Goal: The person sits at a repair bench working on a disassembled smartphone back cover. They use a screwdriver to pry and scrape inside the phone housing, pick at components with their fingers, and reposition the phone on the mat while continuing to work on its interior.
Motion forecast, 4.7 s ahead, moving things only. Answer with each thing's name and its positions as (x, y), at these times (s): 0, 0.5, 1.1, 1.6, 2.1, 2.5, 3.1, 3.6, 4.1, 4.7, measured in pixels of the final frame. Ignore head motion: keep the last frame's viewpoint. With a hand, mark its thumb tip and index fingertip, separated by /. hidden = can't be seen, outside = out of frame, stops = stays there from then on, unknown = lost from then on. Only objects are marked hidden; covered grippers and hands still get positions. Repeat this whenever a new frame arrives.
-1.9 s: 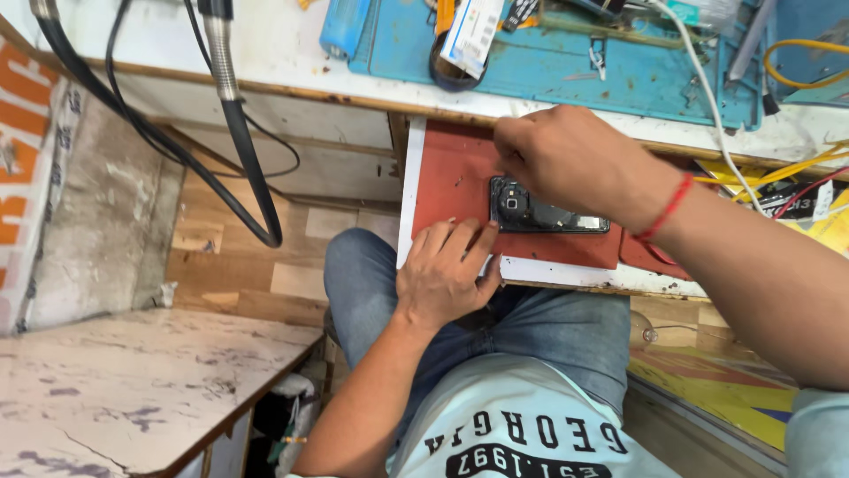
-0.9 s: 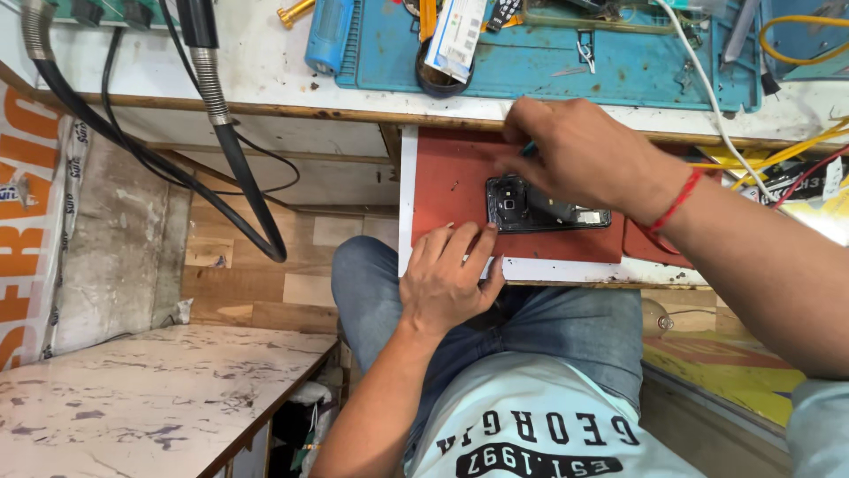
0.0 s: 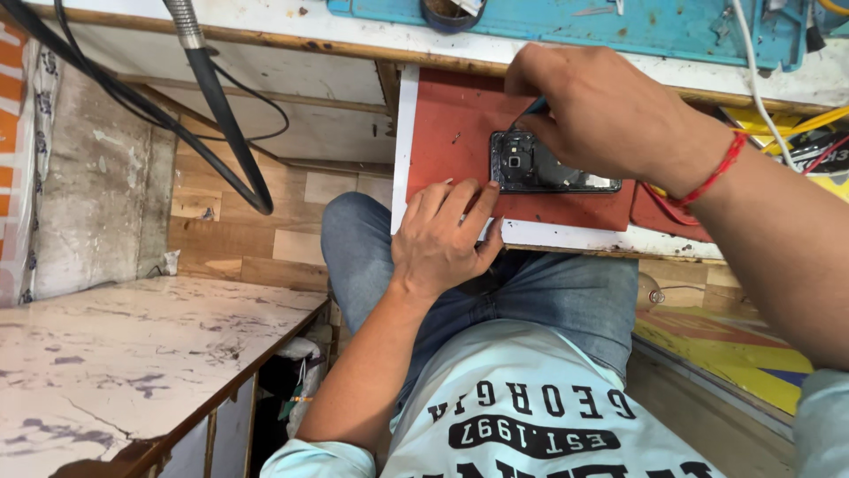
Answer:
teal precision screwdriver: (535, 108) (540, 52) outside outside outside outside outside outside outside outside
left hand: (497, 219)/(492, 184) (502, 178)/(499, 142) (501, 79)/(496, 36) outside outside outside outside outside outside outside
right hand: (518, 120)/(530, 92) (515, 72)/(533, 39) outside outside outside outside outside outside outside outside

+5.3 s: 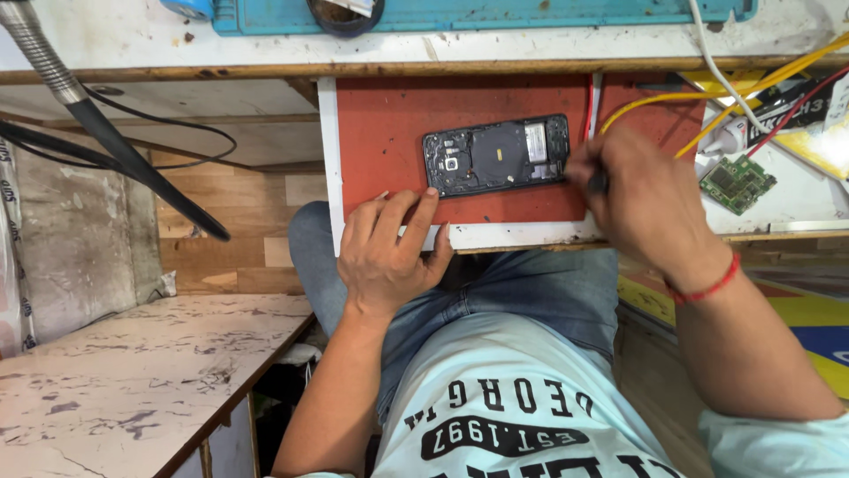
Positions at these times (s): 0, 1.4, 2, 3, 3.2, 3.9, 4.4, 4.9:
teal precision screwdriver: (597, 182) (606, 189) (625, 168) (625, 197) (627, 202) (631, 217) (632, 224) (608, 236)
left hand: (444, 222)/(432, 190) (450, 259)/(439, 229) (446, 266)/(434, 237) (455, 285)/(443, 257) (456, 290)/(444, 261) (458, 303)/(446, 275) (461, 308)/(449, 282) (464, 309)/(452, 282)
right hand: (571, 173)/(579, 165) (565, 185)/(569, 172) (613, 181)/(684, 135) (606, 206)/(673, 202) (606, 211)/(675, 208) (609, 225)/(679, 226) (613, 228)/(684, 230) (593, 243)/(641, 238)

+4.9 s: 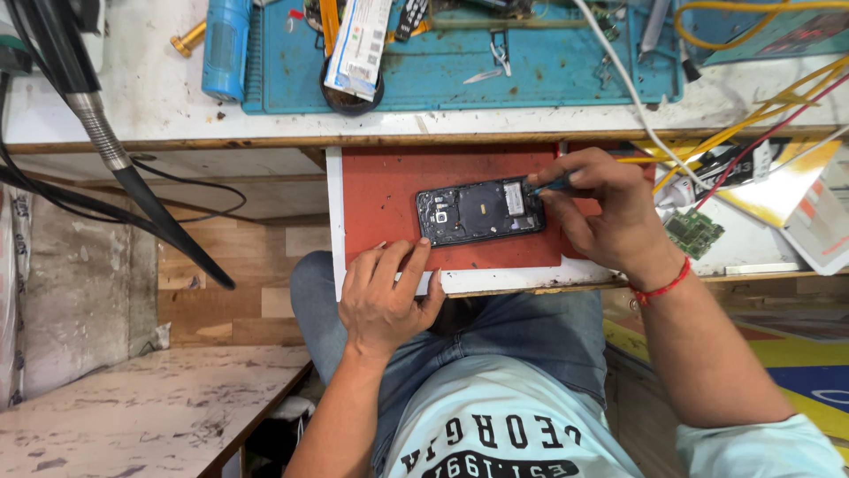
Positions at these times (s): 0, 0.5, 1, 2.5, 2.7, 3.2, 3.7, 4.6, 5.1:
black opened smartphone: (480, 211) (480, 211) (480, 211) (480, 211) (480, 211) (480, 211) (480, 211) (484, 185) (484, 200)
teal precision screwdriver: (557, 183) (561, 171) (564, 160) (587, 127) (551, 133) (475, 145) hidden hidden hidden
left hand: (438, 270)/(425, 241) (438, 265)/(428, 234) (443, 262)/(433, 232) (444, 253)/(432, 224) (440, 249)/(428, 220) (438, 247)/(426, 220) (437, 247)/(424, 218) (446, 246)/(434, 217) (448, 248)/(436, 218)
right hand: (548, 196)/(581, 175) (532, 175)/(544, 147) (543, 173)/(559, 149) (551, 135)/(573, 102) (495, 157)/(478, 140) (394, 181)/(397, 177) (473, 169)/(482, 161) (545, 160)/(546, 153) (546, 181)/(550, 176)

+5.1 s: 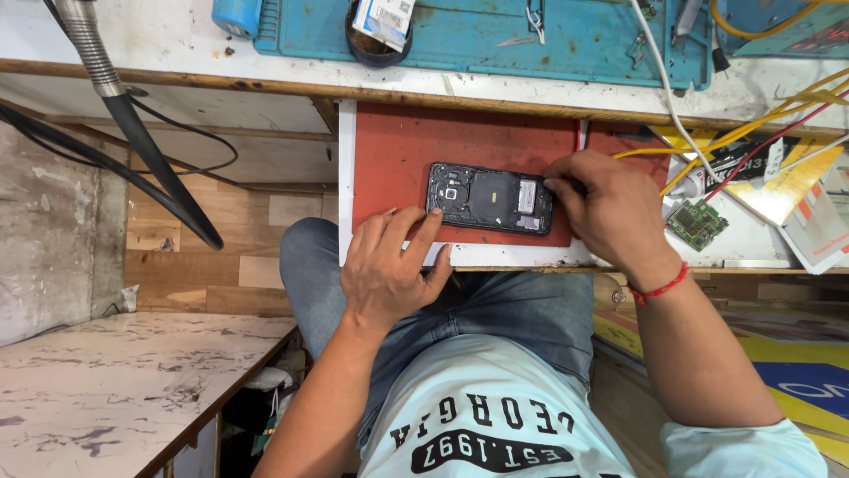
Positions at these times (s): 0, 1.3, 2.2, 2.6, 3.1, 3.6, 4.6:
black opened smartphone: (491, 199) (501, 219) stops
left hand: (445, 244)/(436, 213) (449, 247)/(441, 215) (454, 257)/(445, 227) (454, 260)/(445, 230) (453, 262)/(444, 234) (454, 264)/(445, 236) (460, 275)/(456, 245)
right hand: (551, 183)/(554, 178) (557, 192)/(555, 183) (560, 201)/(562, 191) (564, 203)/(561, 198) (562, 209)/(564, 198) (566, 209)/(562, 201) (562, 214)/(553, 200)

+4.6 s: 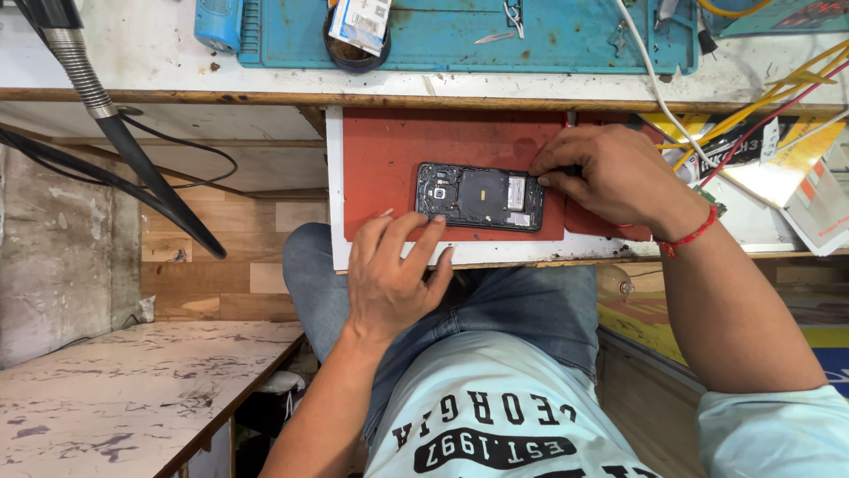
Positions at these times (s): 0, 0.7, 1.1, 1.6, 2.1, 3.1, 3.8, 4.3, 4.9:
teal precision screwdriver: hidden (601, 165) (597, 139) (592, 147) (591, 147) (596, 145) (573, 120) (581, 126) (589, 132)
left hand: (447, 250)/(440, 219) (507, 226)/(498, 190) (505, 224)/(500, 176) (506, 222)/(503, 176) (508, 223)/(505, 175) (511, 223)/(508, 176) (513, 219)/(510, 172) (519, 218)/(516, 171) (524, 220)/(521, 177)
right hand: (548, 184)/(538, 170) (582, 181)/(628, 157) (577, 150)/(640, 135) (568, 153)/(626, 143) (567, 153)/(627, 143) (574, 150)/(630, 149) (545, 134)/(572, 107) (549, 151)/(551, 120) (563, 153)/(569, 128)

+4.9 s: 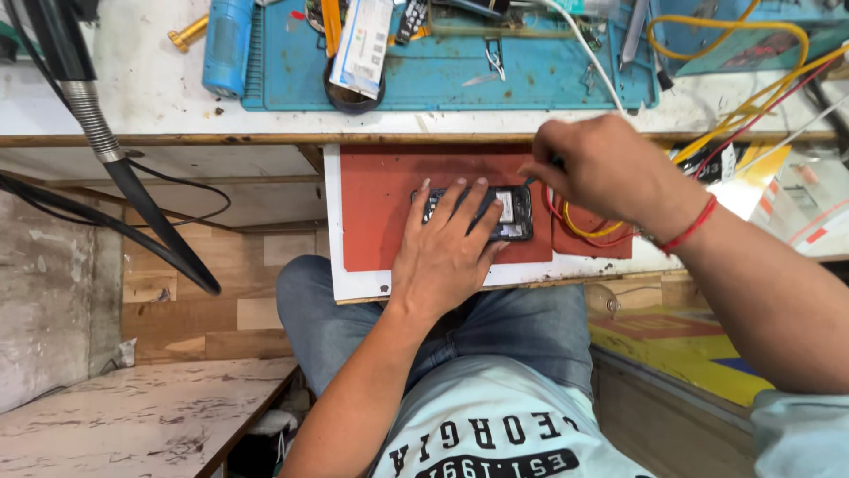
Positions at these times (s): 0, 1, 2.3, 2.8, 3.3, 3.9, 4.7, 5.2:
teal precision screwdriver: (554, 162) (556, 167) (686, 99) (655, 88) (654, 71) (480, 159) (419, 193) (477, 179)
left hand: (501, 246)/(495, 205) (504, 248)/(496, 205) (427, 255)/(412, 236) (428, 255)/(410, 238) (429, 253)/(411, 234) (424, 259)/(415, 251) (421, 264)/(414, 244) (427, 266)/(420, 246)
right hand: (532, 182)/(537, 159) (540, 183)/(550, 161) (671, 100)/(664, 87) (655, 88)/(643, 79) (663, 73)/(675, 74) (391, 193)/(404, 183) (395, 195)/(399, 189) (450, 185)/(460, 175)

